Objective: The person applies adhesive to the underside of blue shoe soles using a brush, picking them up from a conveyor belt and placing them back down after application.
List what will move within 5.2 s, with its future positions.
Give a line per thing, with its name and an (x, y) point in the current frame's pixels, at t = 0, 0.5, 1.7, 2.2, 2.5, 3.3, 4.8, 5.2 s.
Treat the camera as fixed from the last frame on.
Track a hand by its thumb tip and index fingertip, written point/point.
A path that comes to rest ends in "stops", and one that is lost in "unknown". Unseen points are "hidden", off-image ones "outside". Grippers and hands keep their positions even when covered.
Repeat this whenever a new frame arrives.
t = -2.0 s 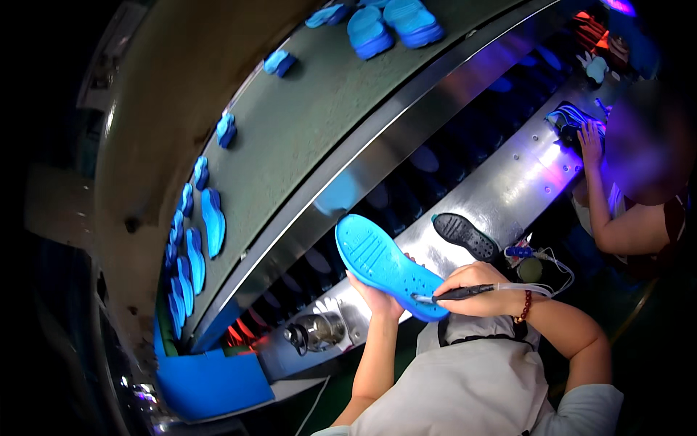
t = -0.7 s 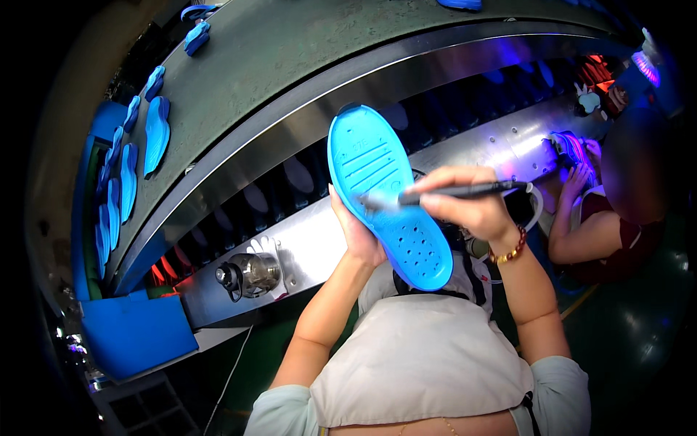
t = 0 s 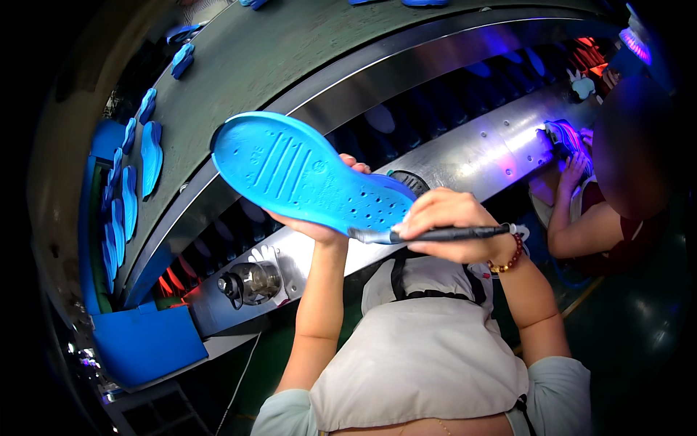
black-handled glue brush with tube: (436, 234) (459, 205) (459, 224) (469, 236) (468, 207) (436, 260) (458, 188) (466, 225)
blue shoe sole: (310, 183) (326, 168) (429, 184) (406, 202) (391, 191) (357, 189) (362, 105) (378, 103)
left hand: (261, 204)/(319, 146) (260, 192)/(322, 133) (376, 182)/(400, 190) (364, 186)/(383, 197) (330, 182)/(350, 190) (295, 180)/(354, 151) (326, 154)/(348, 127) (329, 135)/(359, 117)
right hand: (419, 246)/(412, 237) (440, 229)/(432, 216) (450, 238)/(437, 226) (456, 242)/(443, 235) (453, 223)/(443, 210) (425, 258)/(422, 251) (449, 203)/(439, 184) (455, 238)/(444, 226)

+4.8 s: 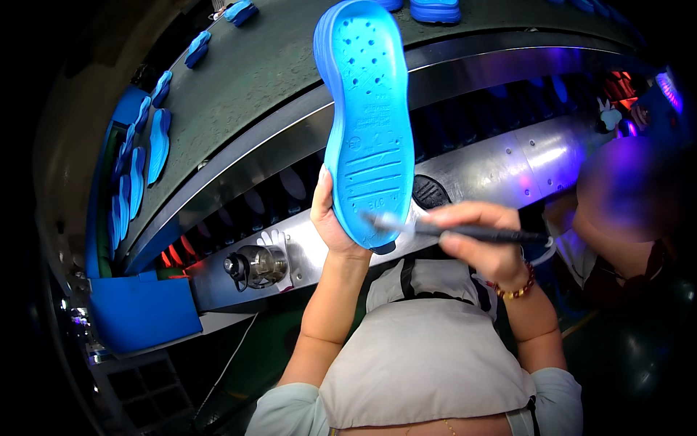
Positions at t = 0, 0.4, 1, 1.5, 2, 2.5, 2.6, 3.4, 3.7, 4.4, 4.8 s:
black-handled glue brush with tube: (455, 230) (456, 270) (489, 236) (483, 177) (481, 207) (474, 211) (476, 213) (478, 210) (482, 200) (449, 187) (417, 207)
blue shoe sole: (368, 125) (383, 125) (428, 219) (420, 201) (317, 165) (179, 118) stops
blue shoe sole: (389, 4) (389, 4) (389, 4) (389, 4) (389, 4) (389, 4) (389, 4) (315, 10) (287, 101) (401, 219) (404, 210)
left hand: (326, 170)/(353, 142) (331, 151)/(366, 135) (402, 192)/(408, 201) (379, 191)/(411, 193) (257, 209)/(297, 177) (255, 47)/(276, 41) (375, 20)/outside (330, 28)/(311, 29) (237, 155)/(235, 139) (333, 209)/(412, 192) (350, 195)/(393, 174)
right hand: (443, 244)/(437, 223) (442, 280)/(432, 269) (473, 249)/(461, 242) (477, 179)/(469, 176) (498, 203)/(484, 198) (481, 207)/(471, 203) (482, 209)/(472, 205) (481, 206)/(469, 198) (483, 200)/(476, 189) (445, 187)/(438, 178) (405, 206)/(402, 194)

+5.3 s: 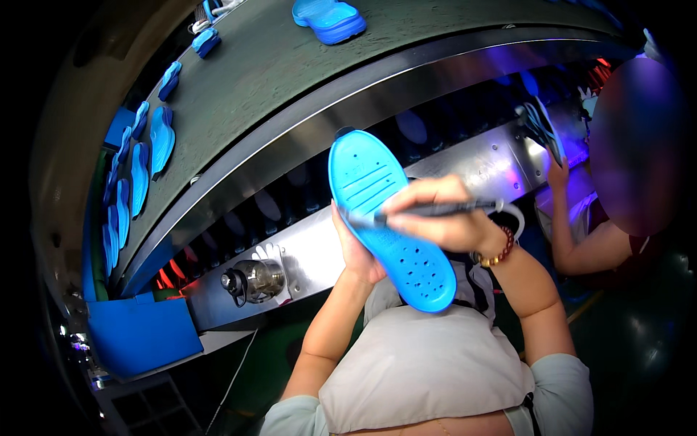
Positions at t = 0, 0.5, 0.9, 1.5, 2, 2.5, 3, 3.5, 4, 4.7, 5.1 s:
black-handled glue brush with tube: (419, 211) (440, 215) (455, 251) (431, 225) (447, 234) (445, 231) (404, 259) (350, 277) (421, 274) (476, 218) (471, 244)
blue shoe sole: (389, 221) (350, 192) (323, 186) (349, 142) (409, 192) (373, 213) (318, 232) (307, 233) (330, 220) (353, 182) (376, 144)
left hand: (326, 205)/(379, 181) (289, 201)/(359, 161) (261, 200)/(324, 148) (318, 194)/(363, 160) (365, 199)/(393, 202) (322, 211)/(352, 216) (243, 236)/(281, 228) (260, 226)/(308, 197) (268, 219)/(322, 175) (275, 181)/(340, 131) (345, 189)/(372, 154)
right hand: (401, 225)/(392, 211) (426, 229)/(420, 218) (442, 265)/(432, 255) (430, 234)/(419, 219) (444, 248)/(430, 237) (437, 237)/(421, 232) (403, 276)/(387, 262) (344, 276)/(339, 271) (415, 285)/(405, 277) (472, 230)/(465, 218) (461, 251)/(455, 240)

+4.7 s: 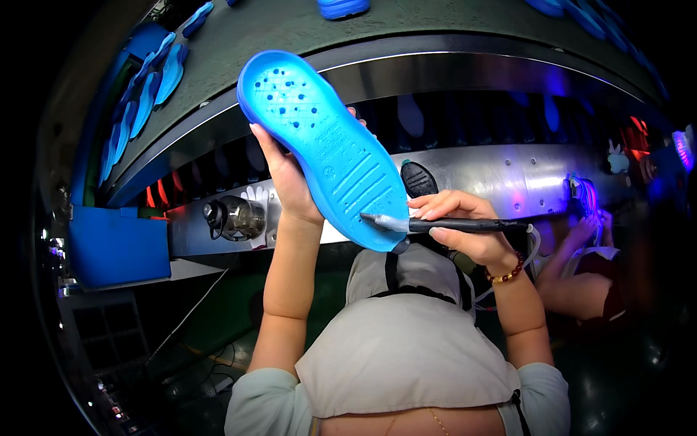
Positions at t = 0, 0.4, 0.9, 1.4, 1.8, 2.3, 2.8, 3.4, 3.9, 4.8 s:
black-handled glue brush with tube: (441, 225) (425, 249) (439, 227) (432, 253) (387, 233) (344, 227) (378, 196) (386, 235) (439, 230) (468, 195)
blue shoe sole: (327, 150) (362, 119) (367, 113) (398, 183) (338, 198) (299, 197) (317, 196) (285, 156) (194, 63) (194, 63)
blue shoe sole: (343, 7) (343, 7) (343, 7) (343, 7) (343, 7) (343, 7) (343, 7) (343, 7) (343, 7) (277, 110)
left hand: (253, 131)/(330, 98) (318, 155)/(358, 129) (308, 148)/(339, 124) (357, 162)/(381, 172) (306, 172)/(330, 183) (266, 182)/(298, 186) (291, 188)/(322, 191) (228, 173)/(260, 166) (215, 67)/(241, 48) (225, 187)/(260, 156)
right hand: (434, 235)/(429, 220) (413, 252)/(408, 239) (426, 237)/(420, 225) (417, 261)/(400, 253) (380, 240)/(368, 232) (336, 238)/(330, 222) (368, 192)/(368, 185) (399, 240)/(387, 228) (451, 229)/(442, 217) (468, 197)/(465, 183)

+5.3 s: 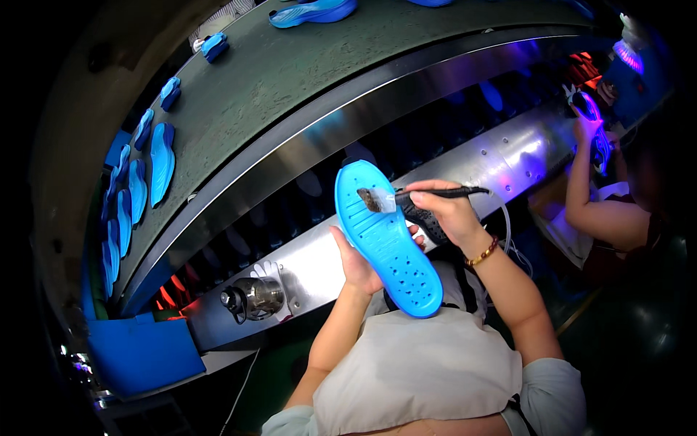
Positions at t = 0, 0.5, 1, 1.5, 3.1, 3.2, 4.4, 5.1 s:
black-handled glue brush with tube: (419, 195) (398, 262) (388, 256) (405, 259) (433, 263) (425, 243) (399, 212) (418, 243)
blue shoe sole: (387, 240) (355, 228) (364, 241) (316, 222) (391, 205) (387, 211) (367, 227) (321, 217)
left hand: (328, 229)/(399, 210) (311, 226)/(358, 204) (303, 233)/(354, 206) (267, 240)/(323, 191) (345, 207)/(379, 205) (345, 209)/(380, 209) (304, 213)/(362, 186) (253, 222)/(308, 175)
right hand: (417, 197)/(407, 190) (389, 264)/(383, 257) (378, 270)/(362, 258) (394, 275)/(379, 267) (421, 275)/(403, 268) (419, 266)/(401, 259) (395, 225)/(385, 213) (412, 264)/(397, 253)

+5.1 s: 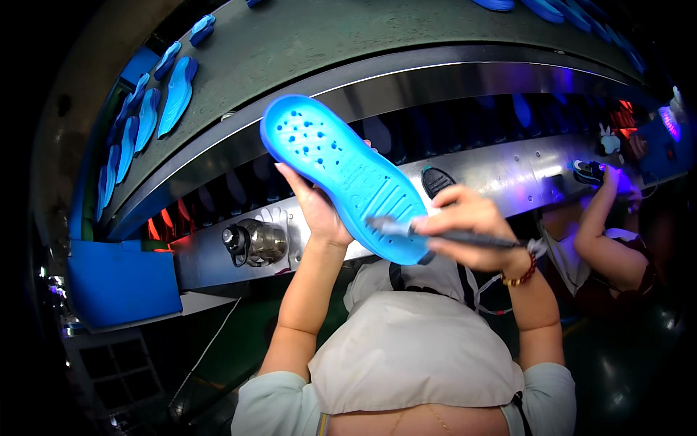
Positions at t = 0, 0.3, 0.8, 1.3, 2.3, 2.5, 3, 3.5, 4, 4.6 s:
black-handled glue brush with tube: (444, 233) (452, 227) (434, 253) (446, 271) (492, 215) (493, 215) (491, 161) (476, 196) (482, 207) (483, 190)
blue shoe sole: (346, 181) (346, 166) (372, 132) (396, 126) (428, 207) (417, 192) (430, 189) (249, 63) hidden hidden
blue shoe sole: hidden hidden hidden hidden hidden hidden outside outside (456, 11) (419, 53)
left hand: (273, 170)/(344, 134) (272, 156)/(344, 123) (326, 165)/(377, 139) (346, 145)/(386, 133) (416, 182)/(415, 196) (391, 177)/(406, 185) (395, 181)/(422, 185) (215, 91)/(248, 64) outside (298, 115)/(285, 100)
right hand: (433, 252)/(422, 237) (455, 240)/(442, 221) (429, 258)/(422, 240) (434, 277)/(429, 271) (487, 229)/(474, 220) (487, 229)/(472, 218) (480, 163)/(476, 155) (489, 192)/(479, 179) (472, 212)/(470, 198) (472, 191)/(467, 180)

